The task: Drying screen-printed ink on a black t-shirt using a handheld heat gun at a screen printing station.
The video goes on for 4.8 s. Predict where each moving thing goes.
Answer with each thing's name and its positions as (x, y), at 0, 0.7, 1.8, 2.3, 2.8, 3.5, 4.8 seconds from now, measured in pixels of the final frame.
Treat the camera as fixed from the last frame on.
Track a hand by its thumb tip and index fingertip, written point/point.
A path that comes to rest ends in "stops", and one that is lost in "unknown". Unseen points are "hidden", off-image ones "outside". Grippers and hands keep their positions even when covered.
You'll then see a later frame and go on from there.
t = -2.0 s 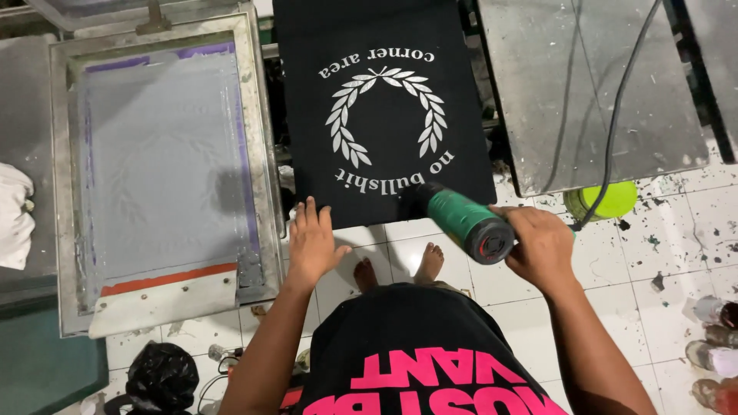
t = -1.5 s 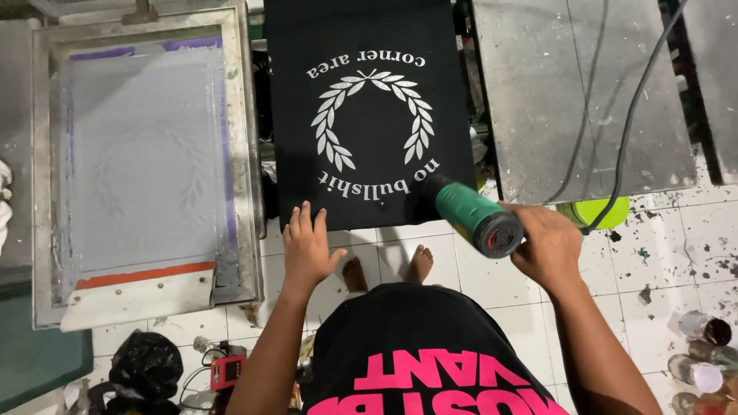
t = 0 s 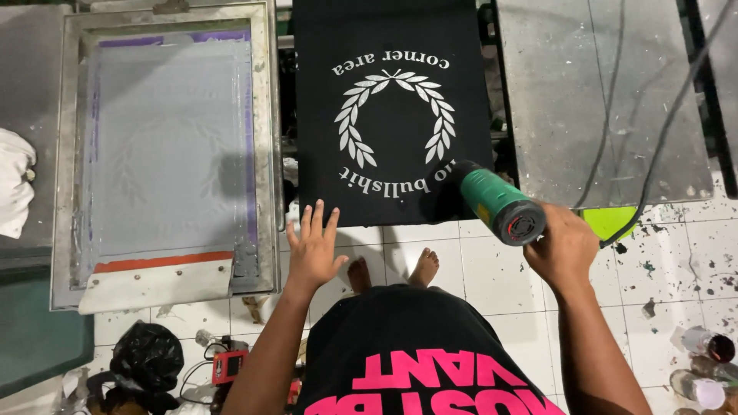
green heat gun: (503, 206) (439, 227) (390, 199) (407, 209) (412, 222) (450, 216) (407, 206)
left hand: (344, 258)/(335, 211) (328, 260)/(323, 221) (327, 262)/(324, 223) (328, 263)/(324, 222) (331, 263)/(325, 221) (335, 256)/(324, 221) (339, 240)/(325, 204)
right hand: (531, 227)/(536, 213) (469, 235)/(461, 224) (422, 208)/(414, 195) (439, 218)/(428, 205) (434, 230)/(429, 210) (474, 225)/(471, 215) (438, 214)/(427, 204)

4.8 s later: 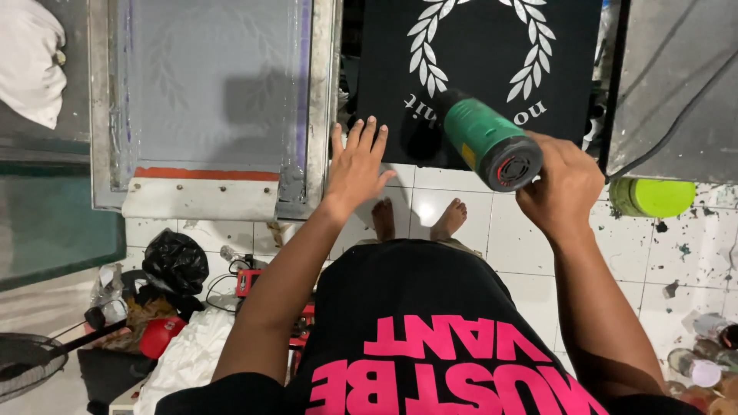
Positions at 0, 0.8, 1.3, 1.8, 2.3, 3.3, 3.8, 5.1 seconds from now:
green heat gun: (494, 144) (538, 153) (562, 142) (584, 124) (595, 109) (571, 67) (508, 57) (500, 76)
left hand: (394, 173)/(385, 130) (398, 174)/(383, 126) (420, 183)/(405, 133) (429, 161)/(403, 131) (426, 157)/(403, 119) (414, 160)/(399, 119) (414, 160)/(398, 119) (410, 30)/outside
right hand: (530, 159)/(522, 144) (575, 186)/(571, 153) (591, 163)/(599, 148) (611, 148)/(622, 132) (619, 138)/(633, 130) (588, 98)/(606, 79) (536, 80)/(541, 53) (536, 98)/(535, 65)

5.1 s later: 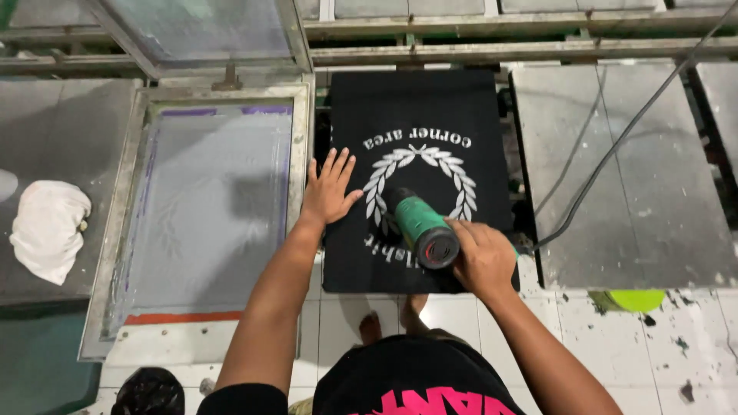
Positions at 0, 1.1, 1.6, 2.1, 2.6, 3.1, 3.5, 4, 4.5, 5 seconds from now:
green heat gun: (427, 229) (413, 186) (407, 177) (402, 179) (405, 171) (418, 167) (426, 165) (438, 159) (435, 152) (450, 153)
left hand: (363, 191)/(353, 158) (361, 126)/(363, 99) (374, 120)/(379, 94) (375, 120)/(379, 93) (376, 121)/(380, 96) (383, 116)/(393, 97) (402, 115)/(415, 96) (404, 116)/(416, 98) (407, 114)/(416, 98) (424, 115)/(438, 101)
right hand: (457, 243)/(450, 221) (442, 202)/(435, 175) (428, 193)/(427, 167) (423, 191)/(420, 167) (426, 182)/(425, 161) (436, 180)/(438, 160) (442, 177)/(445, 156) (466, 170)/(461, 153) (465, 157)/(458, 146) (480, 157)/(471, 147)

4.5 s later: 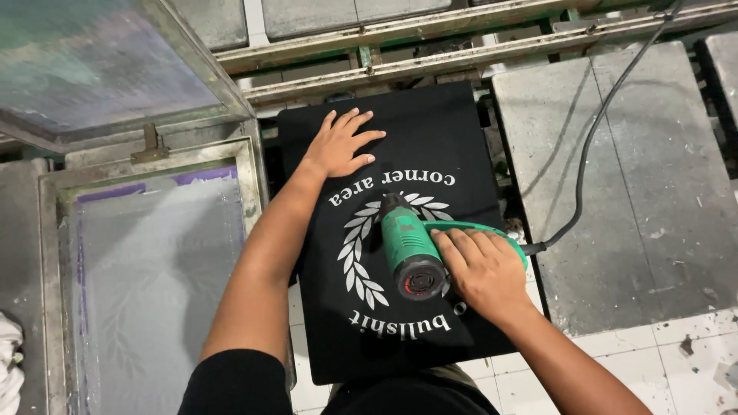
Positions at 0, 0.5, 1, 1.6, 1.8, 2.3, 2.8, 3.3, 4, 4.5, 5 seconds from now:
green heat gun: (414, 248) (432, 245) (438, 245) (461, 243) (468, 245) (466, 240) (455, 238) (425, 241) (388, 251) (357, 264) (352, 272)
left hand: (373, 158)/(381, 135) (393, 159)/(408, 137) (393, 159)/(406, 138) (416, 152)/(431, 130) (418, 151)/(432, 129) (418, 153)/(431, 130) (417, 152)/(431, 130) (377, 156)/(385, 133) (352, 170)/(357, 140) (335, 174)/(333, 142) (335, 173)/(335, 141)
right hand: (451, 253)/(440, 234) (470, 251)/(456, 233) (473, 255)/(463, 235) (497, 258)/(491, 238) (503, 267)/(497, 241) (501, 261)/(493, 237) (488, 255)/(483, 232) (462, 254)/(452, 231) (424, 262)/(413, 239) (391, 267)/(380, 248) (384, 276)/(376, 258)

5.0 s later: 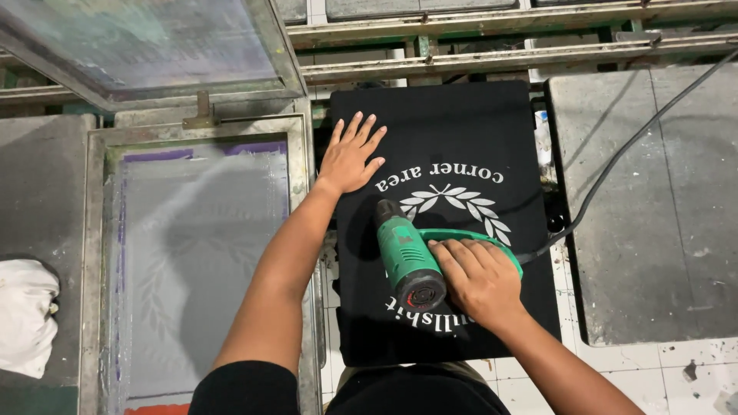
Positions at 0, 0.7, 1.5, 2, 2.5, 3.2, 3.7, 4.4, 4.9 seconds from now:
green heat gun: (412, 258) (439, 279) (449, 309) (471, 310) (494, 293) (547, 281) (560, 270) (517, 242) (518, 244)
left hand: (383, 160)/(385, 129) (377, 269)/(367, 204) (381, 299)/(370, 226) (380, 297)/(369, 232) (381, 297)/(370, 232) (464, 295)/(459, 250) (461, 276)/(465, 243) stops
right hand: (445, 266)/(436, 247) (480, 300)/(467, 270) (491, 316)/(474, 291) (510, 317)/(496, 294) (537, 303)/(522, 281) (595, 295)/(581, 270) (605, 280)/(592, 260) (550, 246)/(545, 228) (553, 248)/(546, 230)

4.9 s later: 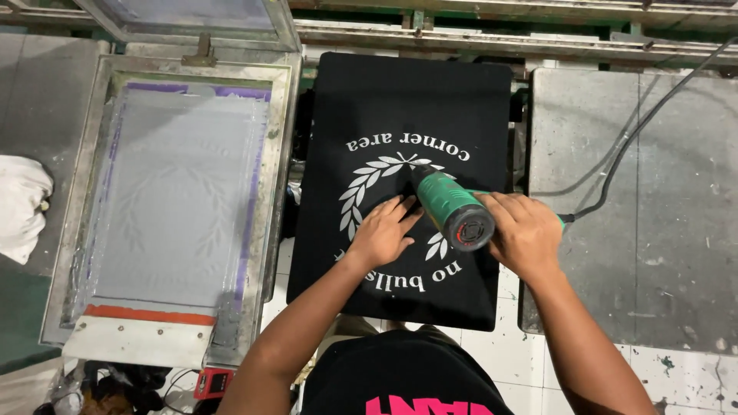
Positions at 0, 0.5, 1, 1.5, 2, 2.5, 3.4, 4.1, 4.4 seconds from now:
green heat gun: (455, 209) (481, 234) (504, 259) (498, 285) (500, 303) (486, 310) (507, 352) (489, 348) (485, 352)
left hand: (412, 241)/(418, 216) (410, 242)/(419, 211) (410, 242)/(420, 211) (410, 243)/(420, 212) (409, 243)/(419, 213) (409, 242)/(418, 213) (414, 252)/(419, 218) (402, 356)/(415, 323) (411, 365)/(423, 329)
right hand: (487, 217)/(482, 198) (521, 254)/(512, 224) (538, 280)/(532, 252) (531, 302)/(525, 277) (537, 325)/(530, 298) (523, 332)/(515, 305) (549, 371)/(536, 344) (523, 367)/(515, 340) (525, 368)/(511, 347)

